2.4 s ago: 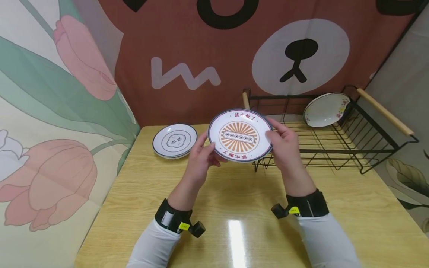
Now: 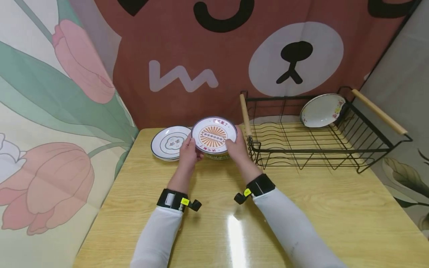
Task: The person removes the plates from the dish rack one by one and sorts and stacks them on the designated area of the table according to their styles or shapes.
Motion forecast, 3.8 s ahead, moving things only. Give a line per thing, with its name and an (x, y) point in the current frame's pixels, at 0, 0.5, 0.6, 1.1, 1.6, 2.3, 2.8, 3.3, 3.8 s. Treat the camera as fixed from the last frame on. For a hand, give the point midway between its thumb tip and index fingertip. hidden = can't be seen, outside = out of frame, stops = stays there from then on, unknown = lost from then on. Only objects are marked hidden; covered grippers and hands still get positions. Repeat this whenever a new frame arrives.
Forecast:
white plate with orange sunburst pattern: (214, 136) (218, 138) (219, 139) stops
left hand: (194, 134) (201, 137) (202, 139) (203, 143) (201, 142) (202, 143) (202, 143) (202, 146) (213, 141)
right hand: (233, 132) (238, 135) (238, 136) (238, 137) (237, 138) (237, 137) (237, 137) (233, 143) (250, 126)

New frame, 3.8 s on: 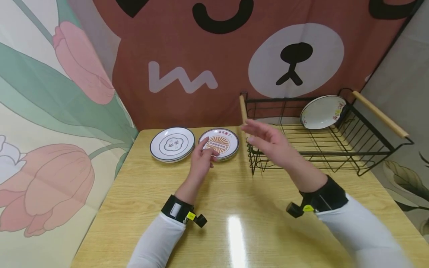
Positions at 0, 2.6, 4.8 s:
white plate with floral and navy rim: (323, 112) (321, 114) (327, 83)
right hand: (248, 128) (328, 101) (341, 63)

